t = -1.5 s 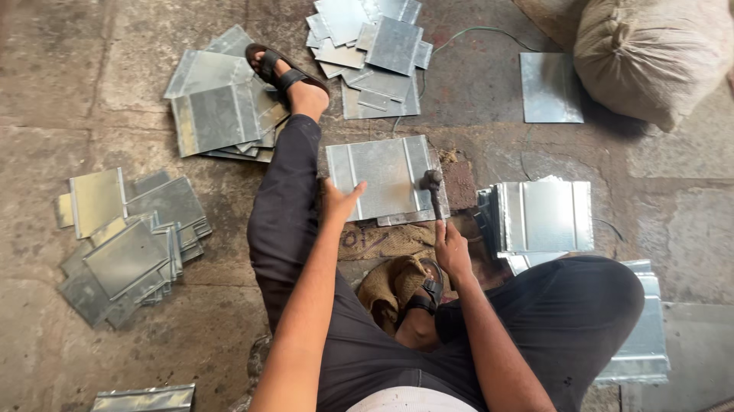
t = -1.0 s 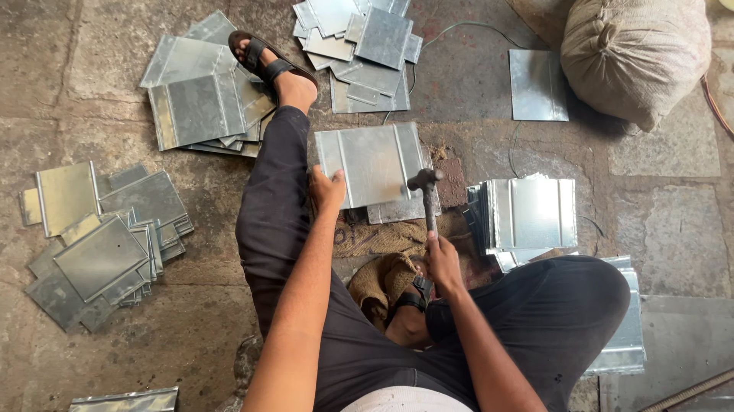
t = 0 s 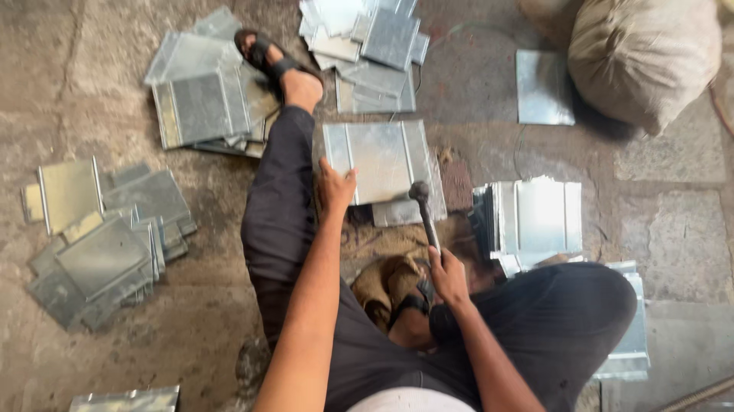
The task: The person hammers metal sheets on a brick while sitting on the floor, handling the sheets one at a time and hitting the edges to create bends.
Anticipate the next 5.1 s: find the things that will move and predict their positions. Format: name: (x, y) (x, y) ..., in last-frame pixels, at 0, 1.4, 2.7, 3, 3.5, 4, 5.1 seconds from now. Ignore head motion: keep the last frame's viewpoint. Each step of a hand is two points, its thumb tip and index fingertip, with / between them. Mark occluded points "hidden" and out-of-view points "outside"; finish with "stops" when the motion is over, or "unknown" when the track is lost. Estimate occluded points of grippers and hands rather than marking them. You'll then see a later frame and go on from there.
grooved galvanized metal sheet: (376, 162) (377, 164) (381, 175) (380, 176) (382, 178) (380, 178) (383, 193)
hammer: (427, 219) (450, 196) (455, 194) (648, 254) (483, 171) (432, 194) (642, 285)
left hand: (355, 169)/(326, 158) (353, 172)/(324, 159) (356, 181)/(331, 169) (356, 183)/(331, 172) (356, 185)/(331, 173) (357, 186)/(327, 170) (358, 200)/(335, 191)
right hand: (437, 244)/(431, 255) (452, 235)/(444, 252) (465, 229)/(455, 245) (569, 262)/(538, 242) (487, 228)/(471, 236) (446, 229)/(443, 245) (539, 262)/(508, 243)

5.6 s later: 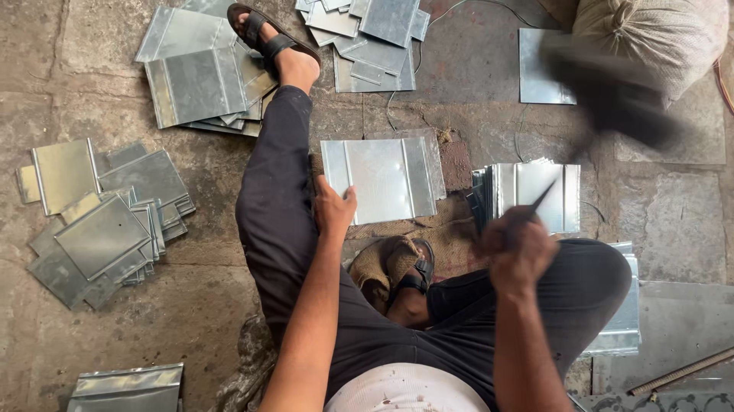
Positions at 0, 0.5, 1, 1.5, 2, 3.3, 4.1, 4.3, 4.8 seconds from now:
grooved galvanized metal sheet: (377, 181) (378, 183) (377, 184) (379, 185) (376, 187) (378, 187) (372, 161) (373, 161) (368, 154)
hammer: (568, 164) (439, 169) (452, 191) (660, 277) (500, 142) (449, 155) (454, 177) (445, 167) (421, 193)
left hand: (351, 188)/(327, 179) (350, 189)/(322, 178) (351, 192)/(326, 183) (353, 193)/(328, 184) (350, 193)/(324, 185) (350, 194)/(325, 186) (347, 168)/(322, 161) (348, 167)/(319, 155) (345, 160)/(319, 151)
right hand: (536, 227)/(502, 229) (450, 212)/(442, 226) (442, 222)/(437, 229) (564, 250)/(535, 229) (491, 207)/(472, 216) (459, 201)/(448, 213) (443, 211)/(446, 205) (447, 203)/(441, 214) (434, 218)/(433, 232)

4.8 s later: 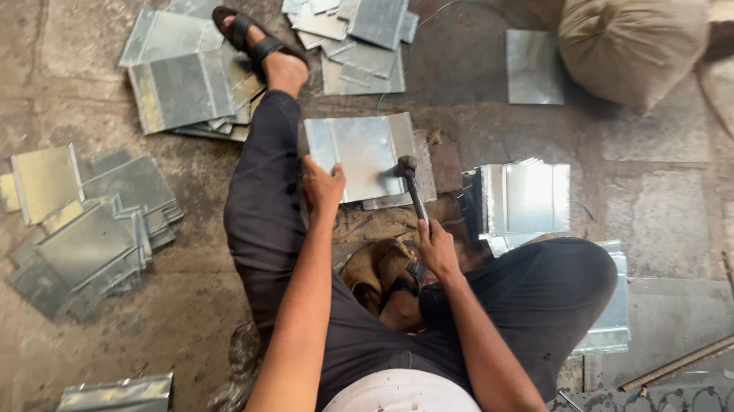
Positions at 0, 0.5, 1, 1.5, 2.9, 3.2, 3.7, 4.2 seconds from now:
grooved galvanized metal sheet: (361, 158) (365, 155) (357, 147) (388, 159) (357, 163) (352, 165) (356, 168) (356, 173)
hammer: (415, 196) (549, 242) (454, 197) (483, 192) (509, 205) (429, 211) (444, 202) (540, 186)
left hand: (338, 165)/(313, 157) (339, 161)/(316, 155) (328, 169)/(305, 166) (348, 140)/(316, 136) (326, 177)/(308, 168) (324, 177)/(300, 164) (324, 180)/(305, 172) (325, 186)/(303, 175)
right hand: (429, 219)/(428, 234) (507, 259)/(485, 242) (458, 229)/(446, 240) (476, 226)/(464, 234) (491, 244)/(468, 245) (438, 238)/(434, 249) (441, 235)/(439, 236) (504, 214)/(486, 208)

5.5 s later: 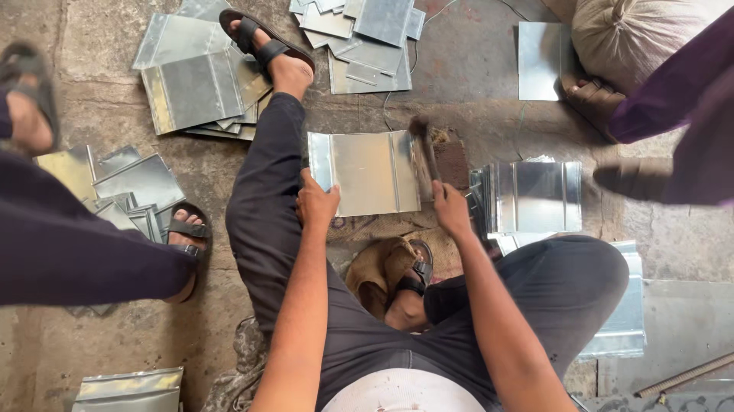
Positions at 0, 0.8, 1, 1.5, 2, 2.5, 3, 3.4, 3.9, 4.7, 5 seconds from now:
grooved galvanized metal sheet: (364, 174) (362, 163) (362, 160) (353, 153) (375, 170) (375, 170) (362, 156) (358, 149) (358, 147) (356, 142) (357, 139)
hammer: (429, 156) (436, 186) (443, 191) (421, 189) (435, 195) (434, 188) (414, 191) (420, 181) (421, 186) (420, 181) (418, 180)
left hand: (336, 187)/(309, 169) (333, 179)/(312, 171) (332, 176)/(313, 169) (327, 168)/(295, 152) outside (373, 79)/(367, 40) (336, 172)/(313, 156) (333, 160)/(322, 155) (330, 150)/(315, 142) (331, 149)/(318, 150) (333, 148)/(313, 145)
right hand: (441, 180)/(440, 184) (440, 219)/(439, 230) (447, 227)/(442, 241) (426, 214)/(424, 228) (427, 188)/(427, 194) (434, 199)/(433, 199) (417, 216)/(414, 216) (421, 205)/(416, 216) (415, 211)/(412, 224) (417, 208)/(415, 221) (416, 207)/(415, 216)

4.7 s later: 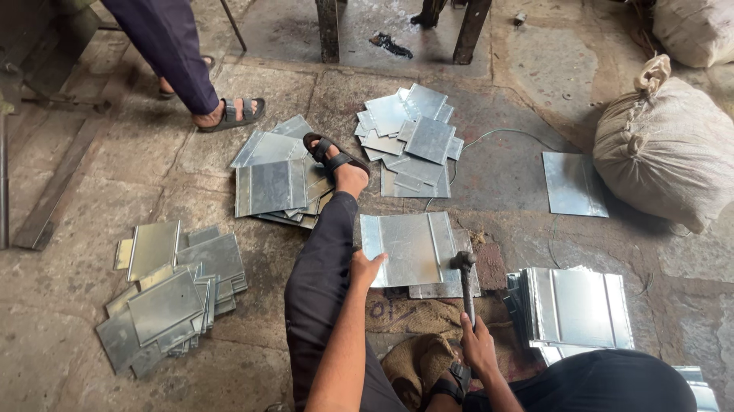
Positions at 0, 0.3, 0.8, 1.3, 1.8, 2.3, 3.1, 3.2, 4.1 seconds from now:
grooved galvanized metal sheet: (408, 250) (409, 247) (407, 257) (413, 255) (415, 261) (417, 259) (419, 259) (421, 263) (419, 257)
hammer: (467, 288) (465, 288) (463, 297) (533, 282) (479, 310) (589, 343) (475, 303) (487, 295) (608, 246)
right hand: (464, 314)/(464, 331) (463, 314)/(463, 326) (458, 324)/(463, 333) (536, 326)/(508, 328) (481, 341)/(478, 359) (533, 343)/(520, 344) (490, 337)/(486, 353) (496, 326)/(489, 341) (575, 301)/(551, 305)

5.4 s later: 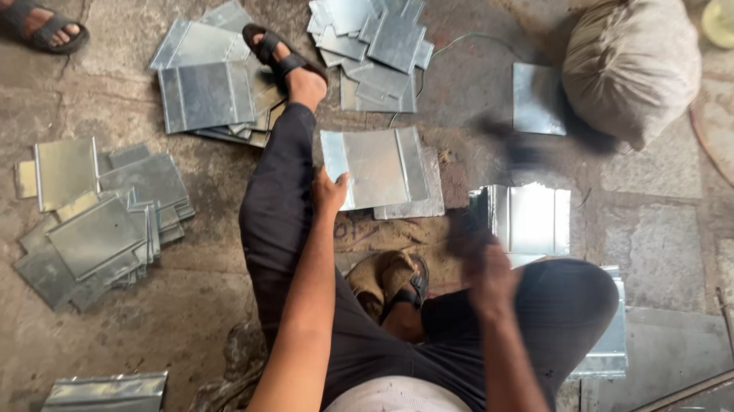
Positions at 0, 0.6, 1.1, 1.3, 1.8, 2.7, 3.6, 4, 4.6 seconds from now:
grooved galvanized metal sheet: (374, 168) (374, 178) (376, 176) (375, 176) (380, 181) (374, 184) (379, 187) (378, 193) (379, 195)
hammer: (510, 183) (422, 203) (537, 259) (431, 198) (531, 246) (425, 198) (629, 293) (544, 155) (447, 175)
left hand: (346, 174)/(330, 168) (346, 177)/(326, 167) (347, 180)/(334, 176) (346, 177)/(332, 168) (350, 186)/(334, 178) (348, 189)/(334, 181) (353, 187)/(325, 174) (352, 193)/(332, 179) (353, 194)/(330, 181)
right hand: (491, 248)/(484, 248) (440, 233)/(434, 245) (489, 248)/(474, 243) (436, 232)/(431, 249) (485, 241)/(470, 236) (436, 229)/(432, 244) (511, 240)/(499, 235) (516, 213)/(511, 205) (452, 219)/(442, 230)

